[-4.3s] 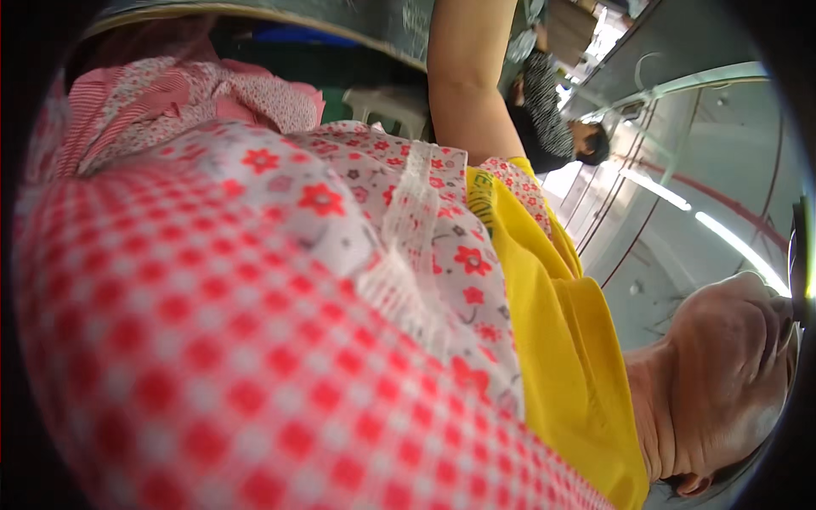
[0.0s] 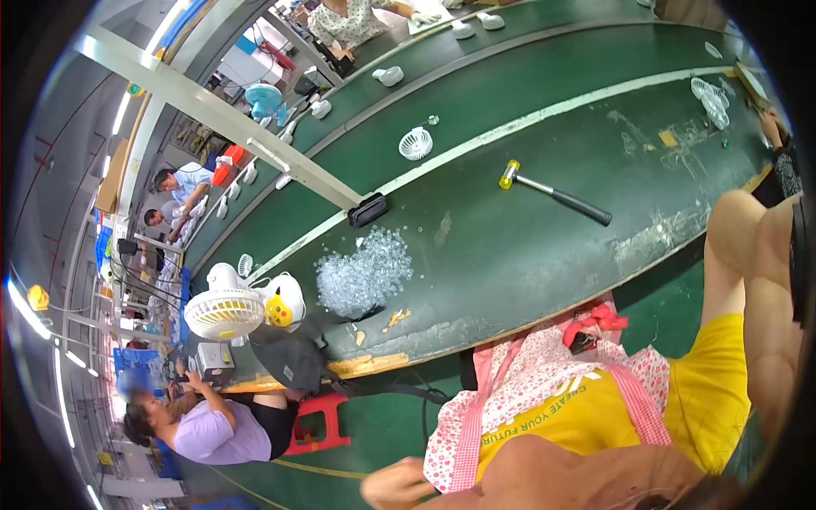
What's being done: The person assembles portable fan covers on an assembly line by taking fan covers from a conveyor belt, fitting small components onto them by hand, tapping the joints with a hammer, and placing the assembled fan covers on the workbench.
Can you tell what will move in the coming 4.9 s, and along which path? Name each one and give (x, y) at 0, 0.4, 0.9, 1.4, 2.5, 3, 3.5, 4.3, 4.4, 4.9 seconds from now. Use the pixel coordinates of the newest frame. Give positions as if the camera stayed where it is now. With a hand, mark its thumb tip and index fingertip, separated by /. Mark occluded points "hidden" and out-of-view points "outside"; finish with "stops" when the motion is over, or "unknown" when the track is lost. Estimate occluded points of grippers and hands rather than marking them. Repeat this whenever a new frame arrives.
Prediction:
white round fan cover: (416, 144) (416, 144) (416, 144) (416, 144) (416, 144) (555, 195) (533, 183) (467, 241) (463, 241) (441, 239)
left hand: outside outside (217, 465)/(215, 482) (180, 270)/(178, 258) (471, 305)/(479, 302) (485, 336)/(489, 332) (479, 323)/(483, 320) (443, 254)/(458, 249) (449, 265)/(464, 261) (444, 271)/(457, 259)

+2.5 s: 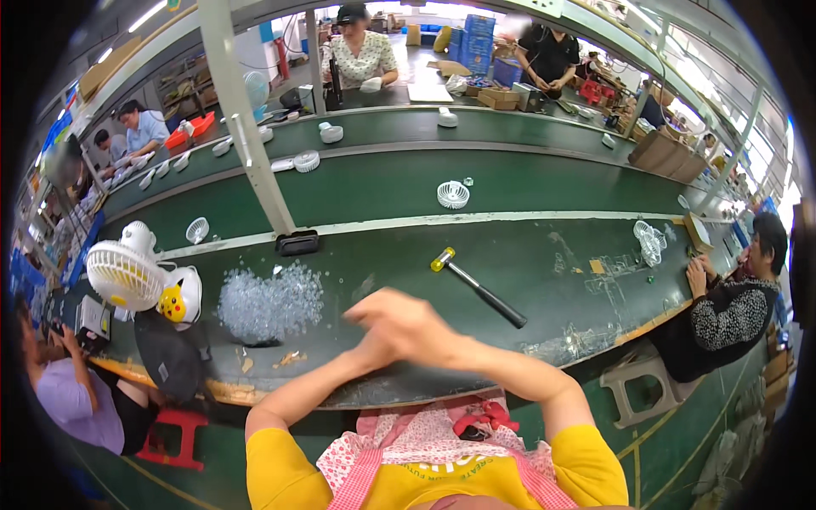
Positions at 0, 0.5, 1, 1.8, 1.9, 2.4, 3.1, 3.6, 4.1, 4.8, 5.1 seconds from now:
yellow-headed hammer with black grip: (479, 288) (479, 288) (479, 288) (479, 288) (479, 288) (479, 288) (479, 288) (479, 288) (479, 288) (447, 282) (467, 279)
white round fan cover: (453, 195) (482, 195) (455, 192) (399, 270) (396, 271) (374, 274) (380, 280) (389, 299) (404, 305) (405, 305) (395, 309)
left hand: (421, 331)/(428, 326) (445, 356)/(448, 350) (435, 345)/(438, 341) (380, 290)/(392, 281) (390, 298)/(403, 290) (387, 305)/(394, 290) (389, 300)/(388, 293) (398, 307)/(393, 300) (406, 327)/(404, 303) (408, 329)/(407, 305) (352, 280)/(351, 267)
right hand: (375, 326)/(359, 312) (460, 202)/(471, 186) (445, 202)/(448, 191) (426, 278)/(417, 278) (422, 282)/(410, 279) (399, 301)/(400, 277) (405, 294)/(400, 291) (410, 298)/(402, 297) (422, 289)/(423, 284) (449, 287)/(445, 272) (453, 273)/(452, 259)

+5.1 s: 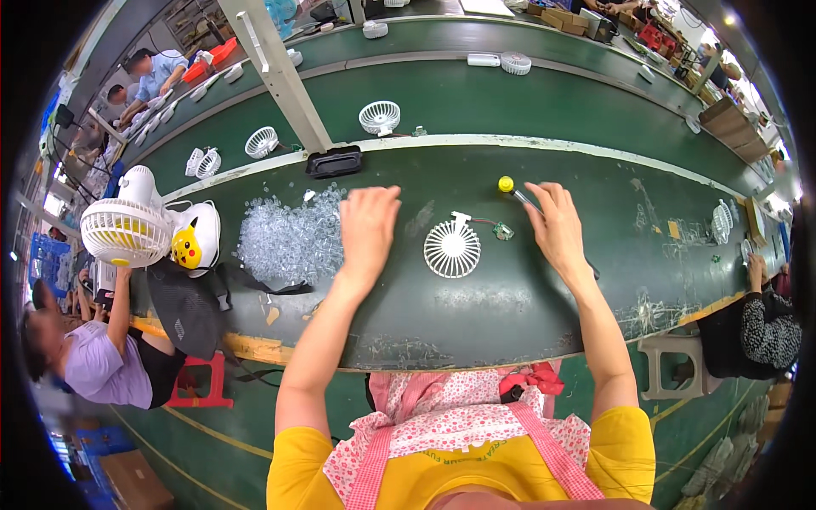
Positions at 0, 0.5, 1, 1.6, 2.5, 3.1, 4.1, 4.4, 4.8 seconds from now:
white round fan cover: (451, 249) (447, 258) (453, 257) (477, 264) (696, 169) stops
white round fan cover: (379, 117) (379, 117) (379, 117) (379, 117) (476, 114) (422, 223) (452, 238) (454, 250) (476, 233)
left hand: (400, 209)/(399, 193) (397, 209)/(395, 203) (427, 222)/(433, 214) (439, 230)/(442, 221) (462, 227)/(461, 211) (464, 243)/(470, 228) (466, 244)/(460, 236) (470, 232)/(467, 224) (486, 330)/(492, 323)
right hand: (526, 210)/(526, 192) (464, 233)/(464, 225) (458, 232)/(456, 222) (461, 227)/(453, 223) (489, 127)/(497, 121) (480, 248)/(477, 205) (481, 238)/(473, 233) (488, 227)/(483, 220) (512, 203)/(505, 202)

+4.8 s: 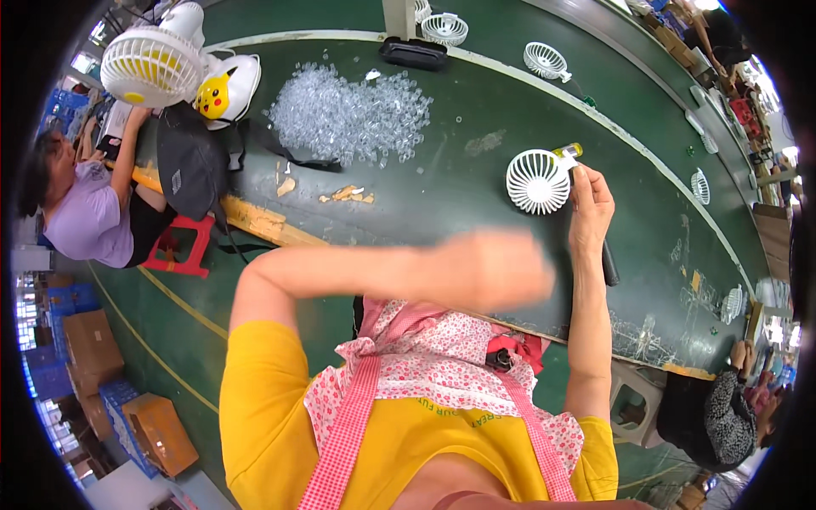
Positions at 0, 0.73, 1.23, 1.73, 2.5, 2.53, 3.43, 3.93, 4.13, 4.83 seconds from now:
yellow-headed hammer with black grip: (597, 217) (597, 217) (597, 217) (597, 218) (611, 214) (612, 216) (627, 218) stops
white round fan cover: (538, 181) (515, 203) (504, 205) (509, 200) (512, 203) (512, 203) (530, 204) (545, 206) (550, 214) (656, 94)
white round fan cover: (418, 10) (418, 10) (418, 10) (418, 10) (418, 10) (418, 10) (418, 10) (418, 10) (418, 10) (622, 97)
left hand: (513, 283)/(522, 278) (350, 262)/(358, 250) (411, 315)/(423, 297) (491, 227)/(514, 194) (472, 202)/(485, 178) (459, 189)/(471, 168) (504, 153)/(510, 149) (502, 161)/(509, 151) (504, 166)/(510, 160) (506, 143)/(514, 142)
right hand: (577, 170)/(570, 166) (545, 173)/(538, 172) (535, 176)/(533, 177) (568, 186)/(576, 173) (587, 193)/(590, 179) (586, 190)/(592, 174) (534, 178)/(534, 168) (533, 177)/(533, 170) (530, 178)/(529, 172) (593, 101)/(602, 92)

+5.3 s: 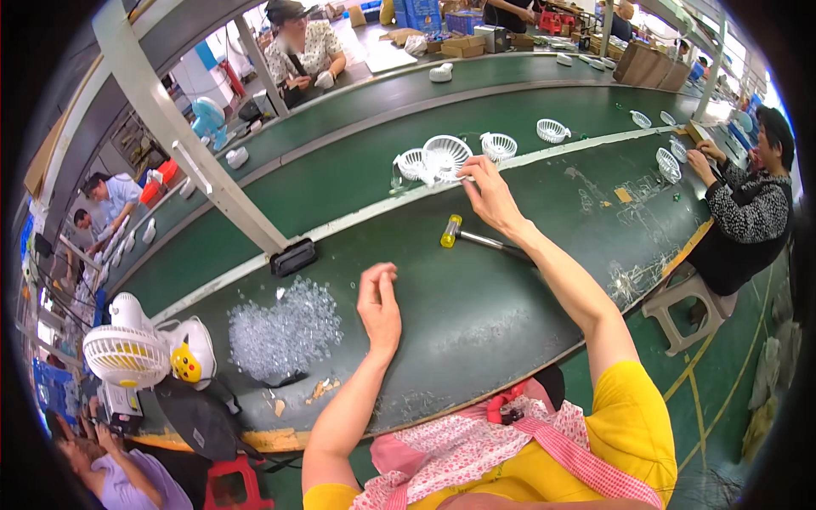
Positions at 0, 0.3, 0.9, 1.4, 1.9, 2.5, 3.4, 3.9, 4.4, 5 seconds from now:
white round fan cover: (446, 157) (426, 264) (391, 275) (390, 272) (409, 297) (429, 297) (429, 302) (420, 309) (415, 316) (427, 317)
left hand: (385, 276)/(390, 268) (410, 290)/(421, 277) (415, 292)/(418, 277) (407, 293)/(407, 286) (420, 296)/(412, 290) (438, 315)/(431, 291) (342, 279)/(336, 271) (370, 277)/(367, 267) (392, 283)/(395, 275) (403, 291)/(402, 284)
right hand: (466, 185)/(462, 177) (444, 256)/(430, 247) (425, 294)/(424, 282) (426, 294)/(425, 288) (428, 289)/(422, 288) (478, 251)/(473, 234) (455, 257)/(448, 244) (426, 277)/(424, 271) (419, 284)/(416, 276) (422, 284)/(416, 277)

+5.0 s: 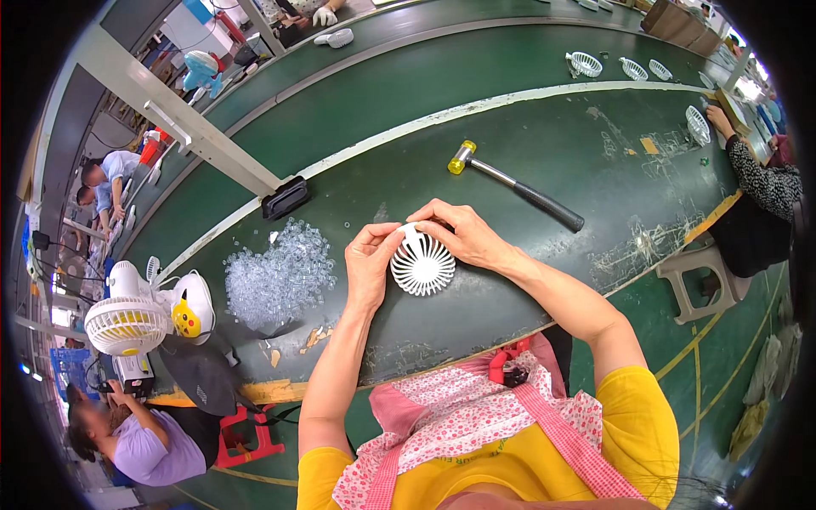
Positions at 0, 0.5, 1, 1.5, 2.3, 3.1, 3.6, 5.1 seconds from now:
white round fan cover: (423, 264) (414, 264) (419, 261) (470, 159) (426, 113) stops
left hand: (398, 234)/(398, 226) (386, 229)/(389, 223) (388, 227)/(390, 222) (371, 221)/(373, 207) (437, 245)/(433, 231) (326, 294)/(322, 279) (276, 346)/(270, 331) (451, 242)/(457, 235)
right hand: (418, 227)/(413, 219) (420, 228)/(425, 221) (418, 219)/(419, 215) (435, 158)/(436, 136) (562, 151)/(566, 130) (573, 144)/(572, 131) (572, 147)/(572, 133) (423, 197)/(410, 188)

